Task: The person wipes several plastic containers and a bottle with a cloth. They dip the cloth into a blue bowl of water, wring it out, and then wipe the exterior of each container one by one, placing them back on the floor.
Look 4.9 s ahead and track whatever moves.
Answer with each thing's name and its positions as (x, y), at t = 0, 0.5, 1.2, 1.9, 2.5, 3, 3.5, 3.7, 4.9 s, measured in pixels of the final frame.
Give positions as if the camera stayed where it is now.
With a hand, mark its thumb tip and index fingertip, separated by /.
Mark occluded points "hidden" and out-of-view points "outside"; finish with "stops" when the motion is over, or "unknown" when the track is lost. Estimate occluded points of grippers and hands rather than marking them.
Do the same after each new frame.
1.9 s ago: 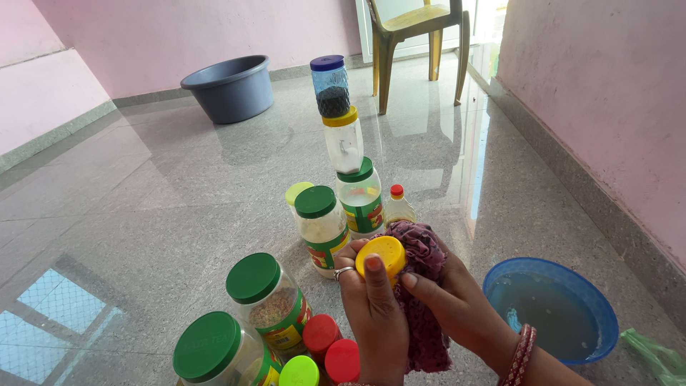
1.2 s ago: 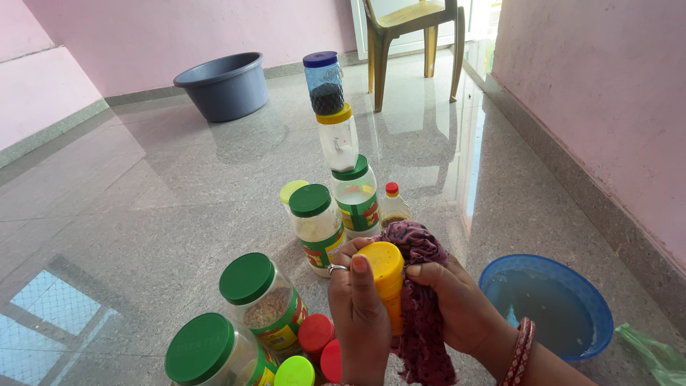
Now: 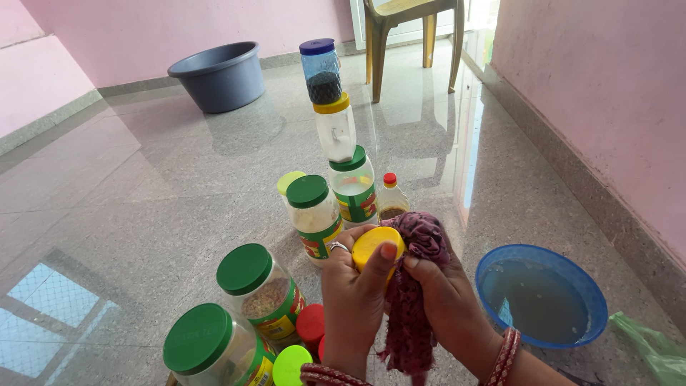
small yellow jar: (381, 257) (386, 273) (401, 271) (378, 271) (374, 258) (376, 262) (360, 259) (362, 261) (389, 278)
maroon patterned cloth: (413, 287) (415, 295) (427, 292) (435, 262) (425, 258) (407, 259) (395, 251) (391, 248) (438, 313)
left hand: (386, 242)/(379, 229) (371, 267)/(370, 228) (403, 281)/(398, 230) (376, 262)/(364, 234) (399, 266)/(381, 236) (402, 271)/(370, 224) (382, 266)/(354, 229) (391, 268)/(366, 230) (403, 290)/(385, 247)
right hand: (411, 259)/(395, 243) (416, 252)/(393, 243) (429, 241)/(408, 241) (479, 214)/(433, 209) (419, 261)/(415, 226) (399, 257)/(394, 239) (394, 274)/(391, 262) (392, 277)/(385, 259) (405, 250)/(404, 245)

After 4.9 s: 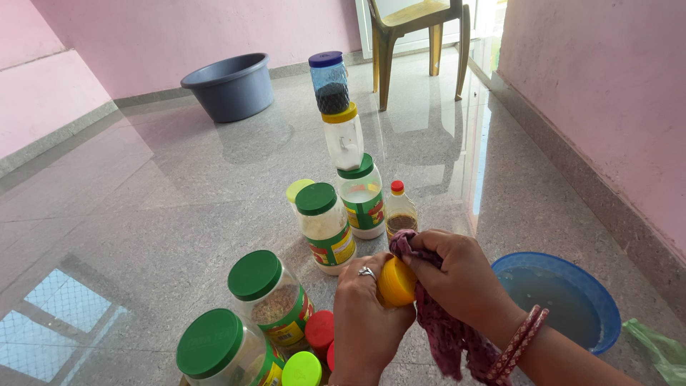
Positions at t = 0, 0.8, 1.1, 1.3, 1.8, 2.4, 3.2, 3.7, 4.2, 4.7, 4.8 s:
small yellow jar: (393, 285) (400, 300) (401, 297) (399, 298) (388, 282) (413, 288) (413, 284) (413, 281) (389, 281) (390, 293) (372, 294)
maroon patterned cloth: (442, 320) (462, 326) (458, 324) (461, 325) (419, 262) (426, 330) (385, 257) (441, 308) (427, 322) (427, 353) (421, 331)
left hand: (408, 297)/(389, 255) (410, 322)/(405, 272) (411, 320)/(405, 271) (409, 320)/(403, 269) (399, 301)/(379, 253) (408, 313)/(398, 263) (413, 285)/(397, 276) (436, 288)/(398, 247) (376, 279)/(382, 256) (400, 309)/(379, 255) (387, 311)/(363, 262)
right hand: (409, 258)/(408, 253) (411, 273)/(404, 267) (413, 273)/(405, 264) (410, 279)/(403, 268) (432, 270)/(426, 265) (435, 256)/(416, 258) (397, 274)/(391, 263) (442, 233)/(405, 240) (428, 258)/(397, 254) (415, 266)/(414, 283) (415, 264)/(417, 280)

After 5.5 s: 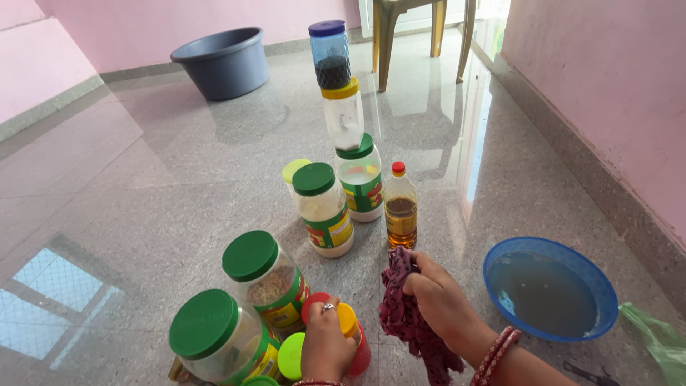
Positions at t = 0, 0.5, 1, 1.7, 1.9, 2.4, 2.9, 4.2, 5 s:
maroon patterned cloth: (408, 314) (404, 269) (399, 231) (399, 221) (407, 212) (442, 186) (433, 250) (437, 291) (442, 276)
green-lidded jar of pale powder: (324, 210) (324, 210) (326, 196) (331, 193) (345, 191) (423, 256) (433, 276) (418, 259) (423, 263)
left hand: (349, 335)/(335, 299) (363, 273)/(324, 239) (338, 203)/(315, 186) (343, 193)/(311, 176) (359, 202)/(326, 180) (445, 287)/(393, 219) (461, 295)/(385, 228) (445, 277)/(386, 229) (443, 277)/(379, 232)
right hand: (409, 284)/(393, 263) (398, 247)/(401, 217) (401, 215)/(404, 192) (403, 211)/(401, 195) (411, 204)/(411, 188) (448, 153)/(465, 113) (448, 284)/(431, 253) (426, 283)/(427, 279) (427, 236)/(438, 228)

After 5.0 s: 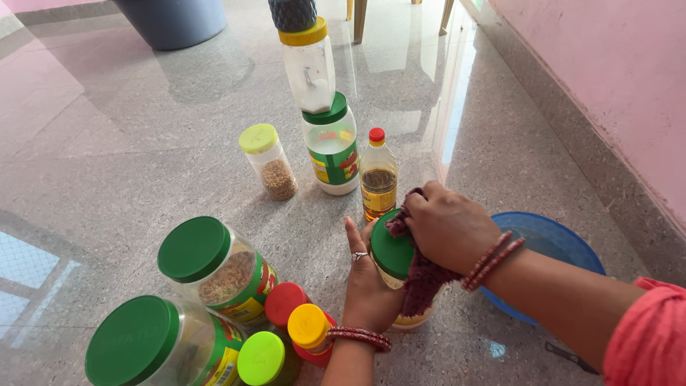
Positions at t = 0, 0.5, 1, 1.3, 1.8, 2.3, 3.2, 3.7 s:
maroon patterned cloth: (421, 268) (406, 287) (414, 295) (437, 287) (403, 295) (388, 336) (437, 304) (423, 319)
green-lidded jar of pale powder: (401, 269) (383, 275) (399, 303) (407, 315) (391, 309) (399, 299) (403, 322) (391, 326)
left hand: (422, 269)/(347, 216) (399, 273)/(343, 231) (403, 296)/(352, 249) (402, 320)/(354, 257) (401, 295)/(331, 264) (355, 272)/(334, 263) (388, 299)/(355, 261) (352, 270)/(333, 263)
right hand: (405, 221)/(417, 210) (414, 298)/(419, 268) (423, 252)/(415, 235) (425, 234)/(403, 229) (413, 293)/(409, 259) (405, 373)/(390, 353) (438, 270)/(418, 258) (425, 320)/(413, 265)

